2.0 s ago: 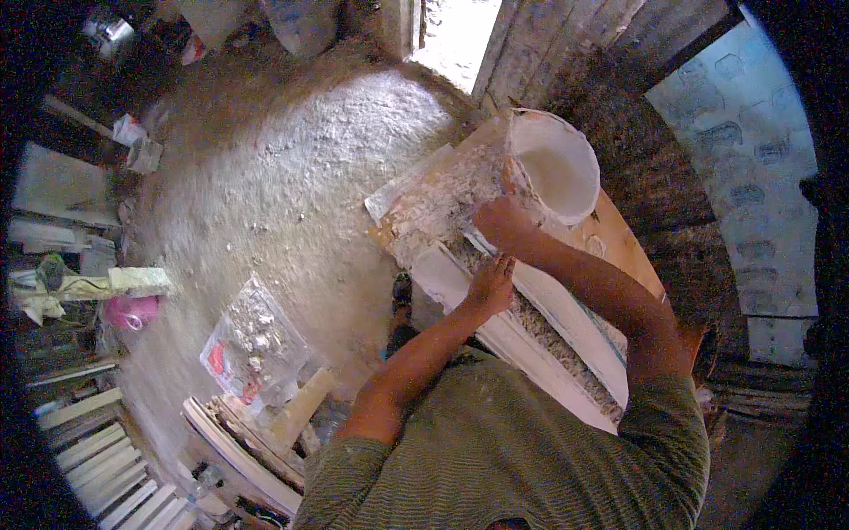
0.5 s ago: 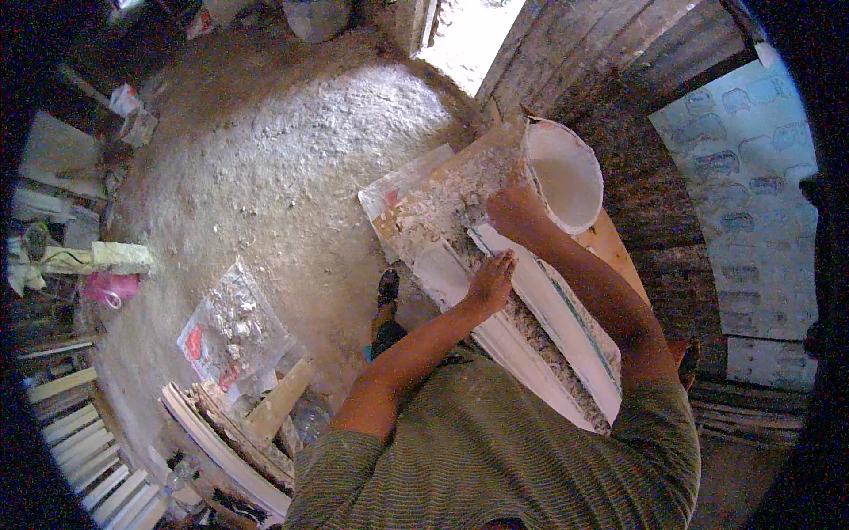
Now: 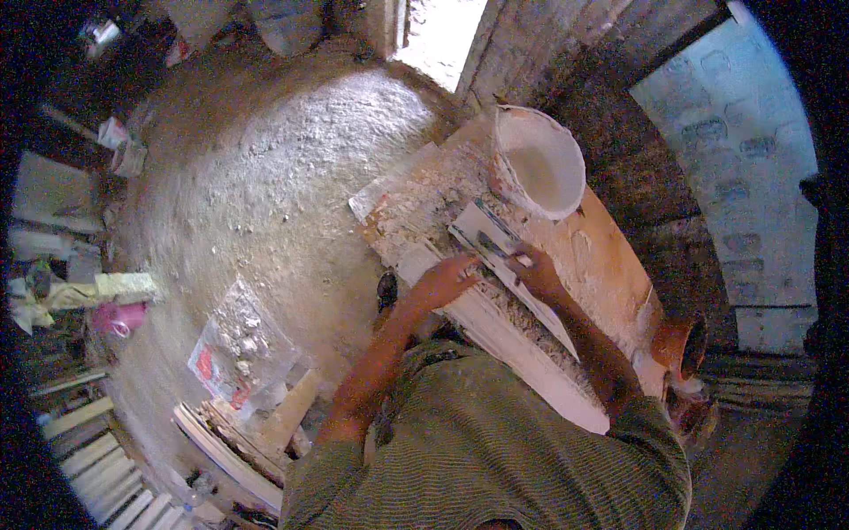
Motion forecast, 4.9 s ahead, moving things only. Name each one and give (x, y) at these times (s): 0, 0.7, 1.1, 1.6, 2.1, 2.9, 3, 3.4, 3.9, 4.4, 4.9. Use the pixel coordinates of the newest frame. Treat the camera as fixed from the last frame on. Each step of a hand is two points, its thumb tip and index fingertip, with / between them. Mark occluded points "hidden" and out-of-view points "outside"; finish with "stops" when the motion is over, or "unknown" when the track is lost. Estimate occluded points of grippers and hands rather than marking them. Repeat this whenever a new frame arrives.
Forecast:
small metal putty knife: (497, 249) (455, 232) (510, 284) (487, 256) (482, 297) (516, 286) (525, 286) (500, 263) (474, 243) (489, 254) (511, 273)
left hand: (473, 280)/(474, 260) (448, 284)/(451, 266) (379, 305)/(380, 294) (409, 292)/(408, 281) (425, 294)/(417, 297) (307, 326)/(290, 319) (351, 309)/(344, 297) (479, 267)/(486, 253) (454, 236)/(461, 228) (474, 248)/(480, 240) (501, 268)/(491, 260)
right hand: (509, 263)/(511, 254) (462, 242)/(466, 234) (530, 303)/(523, 288) (498, 272)/(498, 263) (492, 313)/(490, 304) (522, 306)/(525, 298) (528, 308)/(531, 297) (502, 302)/(521, 280) (485, 337)/(488, 332) (495, 313)/(496, 308) (514, 334)/(511, 328)

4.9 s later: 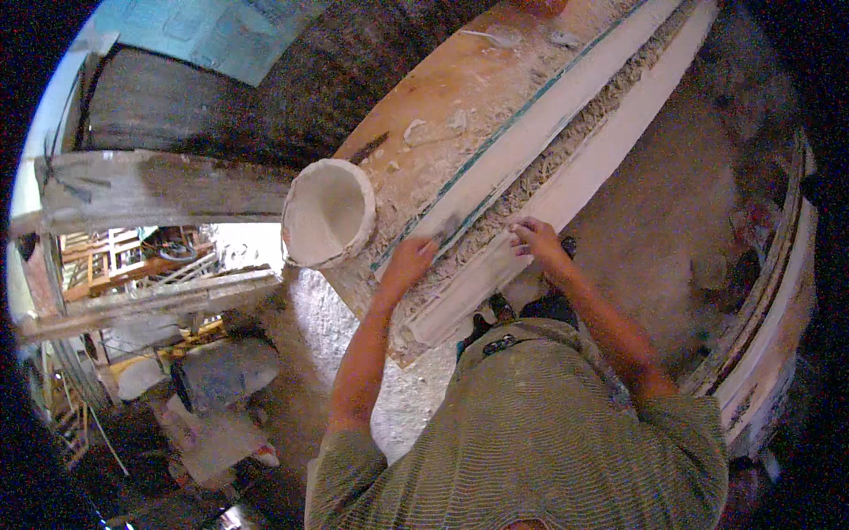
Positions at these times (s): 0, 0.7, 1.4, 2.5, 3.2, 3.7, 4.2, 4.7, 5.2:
small metal putty knife: (446, 231) (453, 224) (460, 217) (582, 88) (576, 83) (585, 81) (639, 37) (642, 27) outside
left hand: (437, 247)/(433, 250) (412, 291)/(411, 277) (453, 235)/(451, 235) (581, 95)/(569, 102) (573, 88)/(562, 98) (584, 87)/(577, 96) (637, 41)/(631, 45) (642, 30)/(636, 35) outside/(651, 1)
right hand: (513, 226)/(509, 225) (497, 237)/(494, 238) (521, 204)/(519, 197) (616, 144)/(597, 147) (671, 158)/(652, 156) (681, 135)/(666, 137) (661, 68)/(648, 71) (698, 64)/(687, 67) (738, 86)/(728, 84)

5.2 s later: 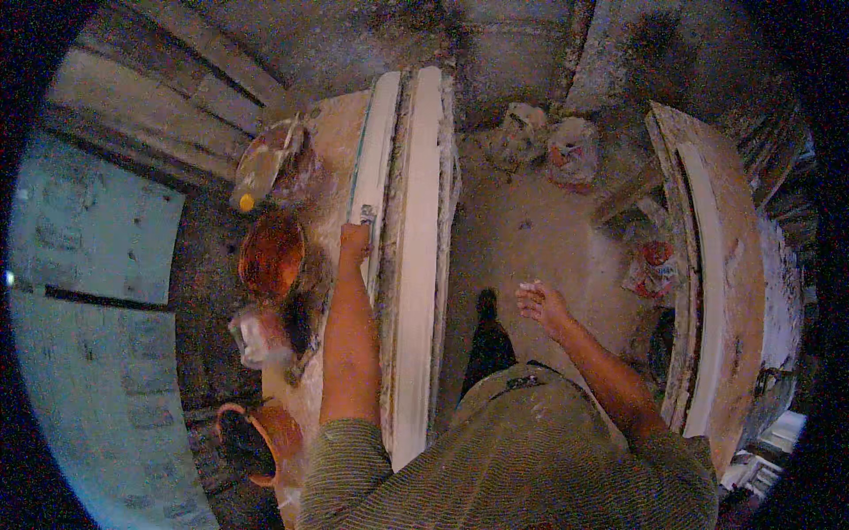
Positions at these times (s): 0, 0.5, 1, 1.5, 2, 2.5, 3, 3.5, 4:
small metal putty knife: (366, 217) (374, 188) (399, 131) (400, 137) (401, 128) (408, 97) (414, 68) (387, 160) (395, 128)
left hand: (367, 227)/(367, 235) (369, 195)/(368, 204) (405, 139)/(400, 147) (408, 138)/(408, 147) (410, 129)/(410, 140) (428, 118)/(408, 115) (434, 224)/(420, 248) (449, 215)/(428, 237) (453, 217)/(429, 240)
right hand: (537, 280)/(521, 286) (497, 176)/(484, 187) (452, 135)/(445, 147) (438, 94)/(434, 106) (455, 88)/(451, 98) (424, 76)/(421, 80) (424, 56)/(413, 66) (395, 153)/(391, 156) (408, 118)/(399, 129)

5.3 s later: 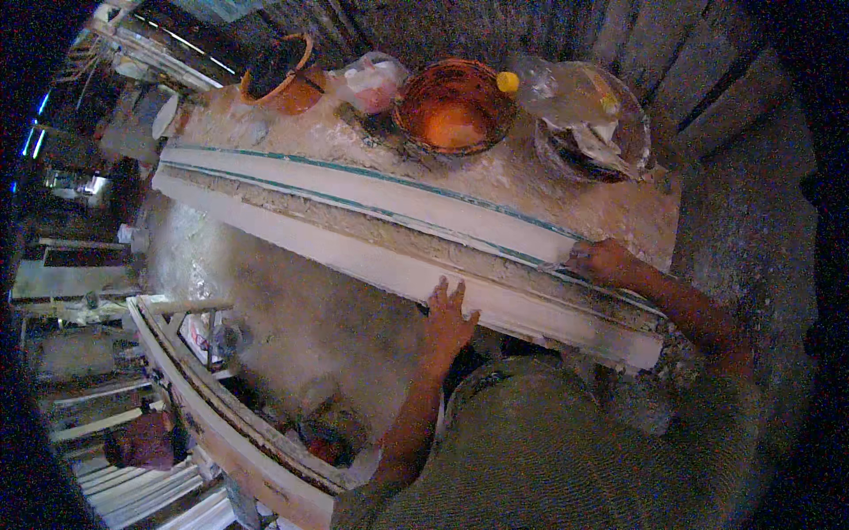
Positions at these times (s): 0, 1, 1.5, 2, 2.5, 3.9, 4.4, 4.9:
small metal putty knife: (566, 261) (470, 233) (262, 176) (234, 168) (205, 163) (174, 182) stops
left hand: (477, 314)/(459, 284) (357, 267)/(335, 246) (331, 258)/(329, 243) (253, 241)/(247, 226) (220, 229)/(217, 220) (188, 204)/(186, 198) stops
right hand: (580, 270)/(569, 259) (482, 241)/(473, 233) (270, 176)/(271, 171) (238, 170)/(239, 164) (207, 164)/(208, 159) (180, 186)/(180, 182) (184, 180)/(186, 177) (180, 178)/(183, 175)

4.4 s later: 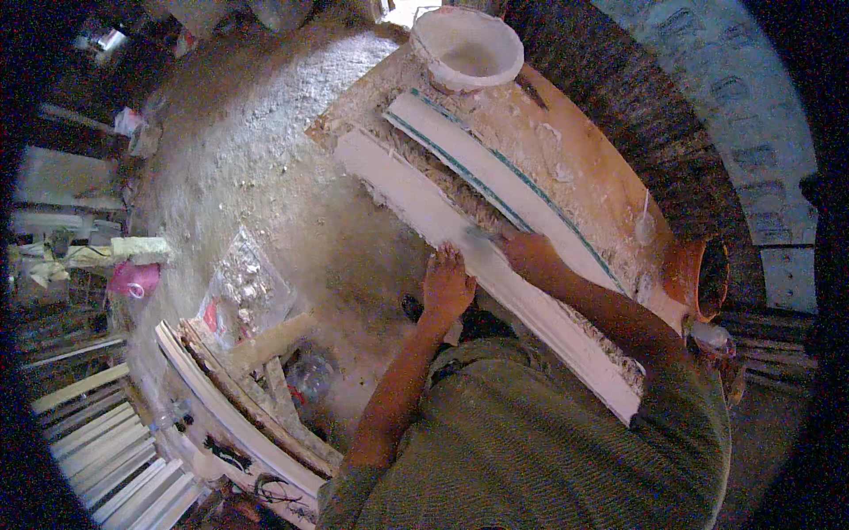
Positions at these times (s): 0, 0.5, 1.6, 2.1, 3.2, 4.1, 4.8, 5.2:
small metal putty knife: (482, 235) (461, 222) (374, 157) (414, 175) (396, 167) (466, 226) (491, 227) (430, 186)
left hand: (472, 276)/(454, 249) (467, 278)/(456, 250) (360, 208)/(359, 202) (332, 170)/(337, 169) (382, 167)/(393, 163) (448, 209)/(460, 210) (480, 225)/(473, 223) (424, 185)/(427, 184)
right hand: (503, 246)/(499, 237) (483, 226)/(484, 221) (394, 172)/(398, 171) (418, 195)/(419, 186) (386, 291)/(401, 295) (426, 264)/(445, 264) (455, 301)/(467, 302) (458, 328)/(467, 325)

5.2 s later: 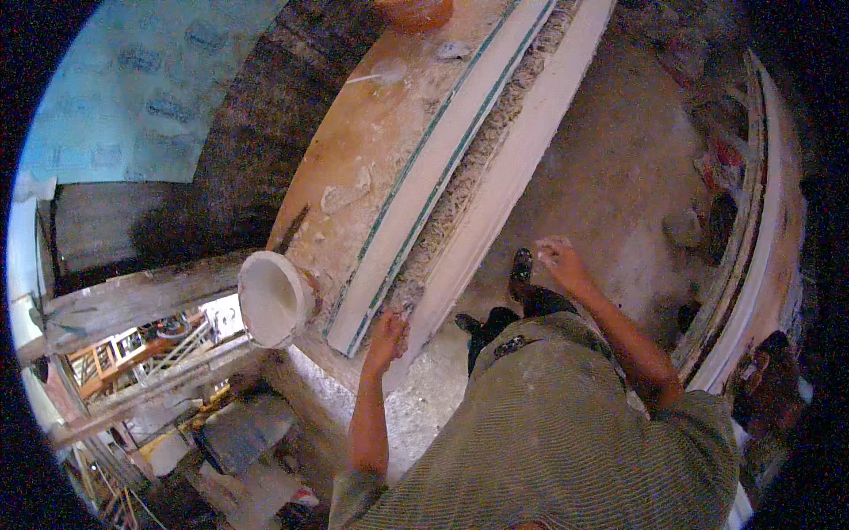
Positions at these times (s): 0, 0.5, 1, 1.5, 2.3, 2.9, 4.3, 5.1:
small metal putty knife: (405, 311) (425, 271) (482, 169) (482, 169) (481, 210) (505, 158) (534, 89) (541, 81)
left hand: (404, 319)/(404, 312) (427, 279)/(422, 277) (482, 186)/(470, 180) (487, 179)/(472, 167) (469, 240)/(470, 222) (495, 176)/(497, 168) (525, 107)/(525, 98) (535, 93)/(530, 83)
right hand: (537, 260)/(534, 248) (542, 232)/(539, 220) (558, 239)/(557, 227) (570, 224)/(570, 213) (547, 225)/(551, 217) (563, 193)/(561, 183) (571, 103)/(575, 97) (571, 110)/(574, 100)

